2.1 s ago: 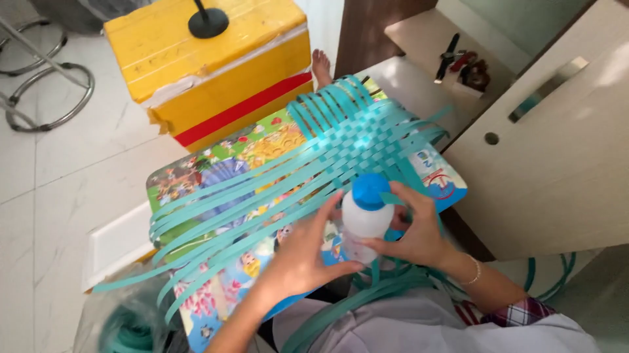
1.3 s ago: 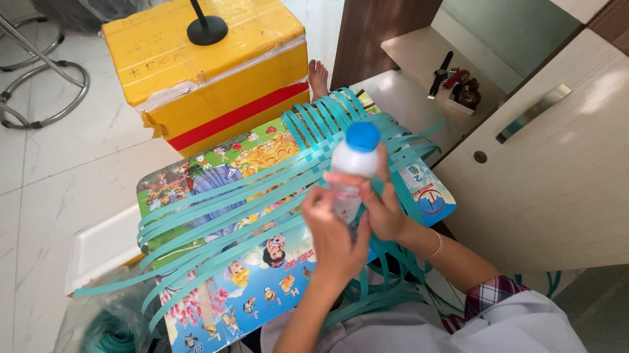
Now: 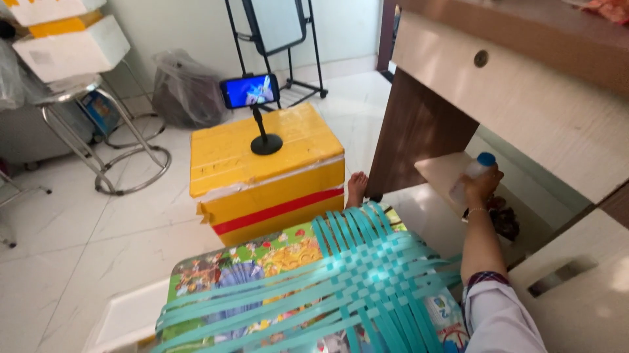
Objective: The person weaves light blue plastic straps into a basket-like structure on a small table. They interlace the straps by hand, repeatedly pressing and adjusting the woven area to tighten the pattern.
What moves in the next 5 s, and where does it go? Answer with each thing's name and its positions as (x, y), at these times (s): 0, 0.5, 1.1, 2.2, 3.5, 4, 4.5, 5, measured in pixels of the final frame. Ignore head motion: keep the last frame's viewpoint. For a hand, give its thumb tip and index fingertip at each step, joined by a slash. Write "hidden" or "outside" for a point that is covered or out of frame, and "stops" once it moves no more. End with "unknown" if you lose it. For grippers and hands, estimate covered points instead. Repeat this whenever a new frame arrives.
white plastic bottle with blue cap: (473, 176) (474, 201) stops
light blue woven strap mat: (378, 277) (378, 277) (383, 296) (383, 285) (388, 287) (381, 295) (379, 291) (385, 279)
right hand: (460, 177)/(492, 166) (373, 242)/(368, 235) outside outside outside (357, 349)/(355, 346) (342, 312)/(341, 308) (366, 285)/(360, 289)

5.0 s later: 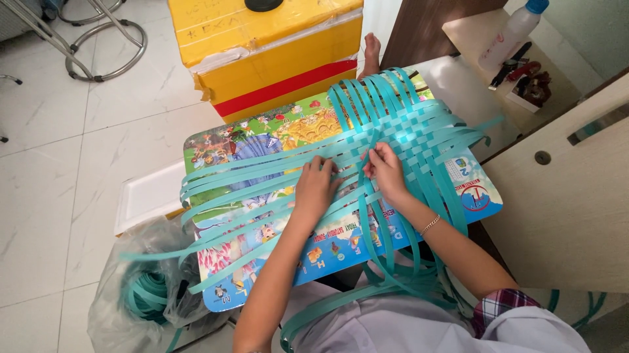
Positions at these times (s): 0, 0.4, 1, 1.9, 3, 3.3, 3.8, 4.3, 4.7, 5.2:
single light blue plastic strap: (365, 218) (368, 220) (379, 221) (379, 220) (368, 221) (365, 221) (366, 220) (365, 220) (377, 221) (379, 218)
left hand: (341, 182)/(333, 174) (337, 166)/(333, 165) (330, 151)/(333, 141) (334, 129)/(338, 125) (328, 155)/(328, 154) (330, 139)/(332, 132) (337, 135)/(336, 123) (340, 149)/(334, 146) (325, 123)/(324, 118) (338, 138)/(340, 131)
right hand: (372, 151)/(367, 154) (357, 159)/(355, 151) (344, 184)/(339, 160) (358, 150)/(356, 139) (364, 143)/(364, 144) (359, 151)/(359, 142) (350, 163)/(350, 152) (346, 161)/(351, 150) (364, 153)/(362, 147) (353, 139)/(351, 136)

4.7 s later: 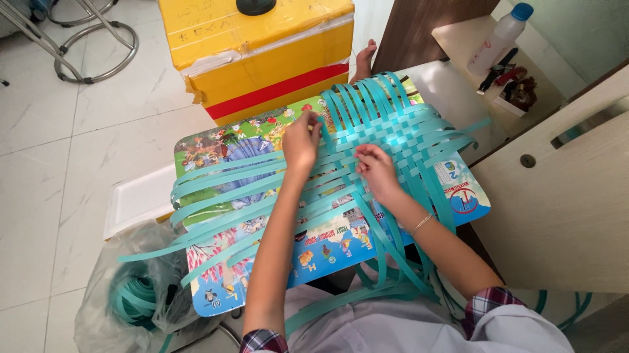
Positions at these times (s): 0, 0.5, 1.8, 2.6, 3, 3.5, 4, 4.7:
light blue woven strap mat: (386, 141) (388, 142) (389, 146) (390, 145) (374, 154) (366, 182) (362, 179) (358, 175)
single light blue plastic strap: (371, 224) (373, 220) (376, 220) (376, 221) (364, 211) (346, 230) (339, 224) (331, 222)
left hand: (320, 126)/(319, 122) (333, 141)/(335, 135) (326, 138)/(322, 136) (318, 140)/(317, 136) (305, 110)/(302, 110) (280, 108)/(278, 107) (315, 123)/(287, 95) (298, 113)/(275, 86)
right hand: (359, 157)/(356, 150) (347, 143)/(346, 140) (336, 143)/(335, 142) (331, 149)/(332, 150) (360, 162)/(360, 140) (355, 195)/(347, 171) (352, 177)/(346, 163) (319, 158)/(316, 137)

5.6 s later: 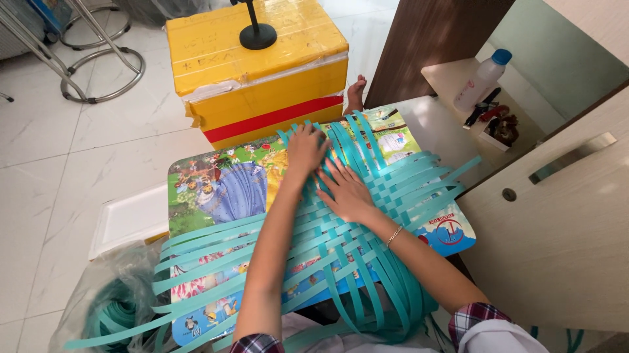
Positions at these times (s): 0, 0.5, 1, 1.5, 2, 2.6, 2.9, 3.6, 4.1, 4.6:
left hand: (330, 145)/(322, 140) (337, 145)/(310, 121) (329, 131)/(301, 118) (364, 157)/(354, 145) (362, 153)/(349, 141) (357, 156)/(350, 141) (365, 152)/(369, 134) (361, 146)/(367, 136) (399, 231)/(387, 186) (389, 244)/(397, 207)
right hand: (316, 191)/(316, 172) (318, 192)/(317, 172) (321, 194)/(319, 176) (323, 200)/(324, 192) (323, 200)/(326, 199) (358, 174)/(356, 174) (357, 190)/(357, 169) (360, 190)/(358, 169) (362, 155)/(365, 151) (349, 125)/(356, 125)

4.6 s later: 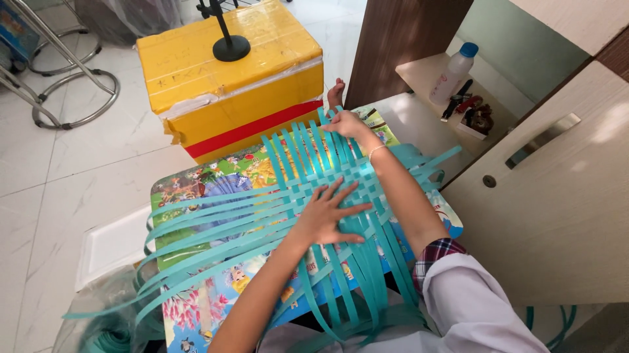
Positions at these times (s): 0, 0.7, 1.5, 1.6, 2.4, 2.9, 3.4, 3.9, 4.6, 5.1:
light blue woven strap mat: (337, 198) (335, 201) (334, 199) (334, 200) (333, 201) (334, 203) (329, 204) (328, 202) stops
left hand: (365, 241)/(370, 204) (368, 221)/(368, 186) (369, 221)/(368, 186) (369, 221)/(368, 187) (299, 321)/(298, 303) (277, 283)/(277, 268) (249, 306)/(255, 249) (303, 274)/(288, 223) (298, 244)/(292, 202) (288, 209)/(273, 189)
right hand: (322, 129)/(328, 128) (324, 124)/(327, 122) (314, 130)/(321, 124) (313, 125)/(320, 121) (345, 214)/(338, 188) (347, 213)/(339, 188) (349, 205)/(342, 188) (357, 196)/(354, 177) (347, 184)/(348, 160) (350, 180)/(348, 162)

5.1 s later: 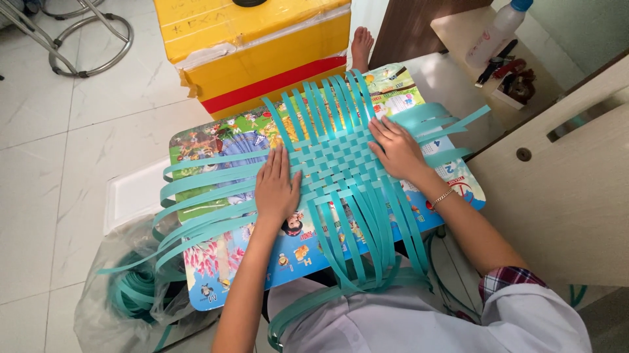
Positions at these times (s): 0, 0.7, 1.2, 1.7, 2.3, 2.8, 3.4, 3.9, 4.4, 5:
left hand: (301, 171)/(286, 149) (299, 176)/(286, 152) (295, 172)/(288, 153) (297, 170)/(293, 155) (294, 171)/(293, 156) (288, 172)/(275, 151) (289, 172)/(277, 151) (298, 171)/(285, 146) (322, 207)/(304, 155) (336, 203)/(315, 152)
right hand: (368, 144)/(367, 124) (372, 144)/(371, 123) (370, 143)/(368, 128) (372, 139)/(371, 128) (344, 163)/(341, 142) (302, 218)/(281, 157) (310, 214)/(291, 154) (336, 206)/(326, 149) (366, 183)/(361, 136) (366, 183)/(361, 135)

